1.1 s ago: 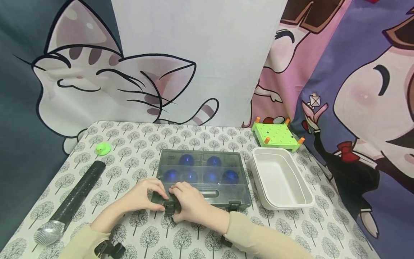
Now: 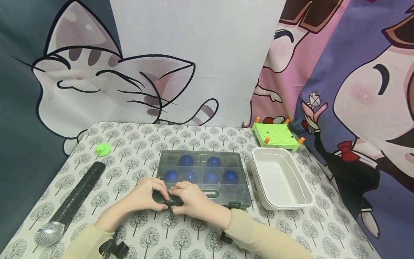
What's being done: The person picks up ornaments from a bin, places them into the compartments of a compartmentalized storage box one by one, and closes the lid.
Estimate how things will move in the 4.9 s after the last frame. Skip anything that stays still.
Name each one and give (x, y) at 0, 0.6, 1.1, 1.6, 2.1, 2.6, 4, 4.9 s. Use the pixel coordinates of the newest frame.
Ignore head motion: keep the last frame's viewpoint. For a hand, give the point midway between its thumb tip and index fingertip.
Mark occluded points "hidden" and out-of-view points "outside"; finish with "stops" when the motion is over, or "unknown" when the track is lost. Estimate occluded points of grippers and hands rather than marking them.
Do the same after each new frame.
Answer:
left hand: (167, 206) (170, 205) (189, 196) (213, 198) (222, 208) stops
right hand: (169, 201) (173, 201) (201, 197) (219, 196) (230, 202) stops

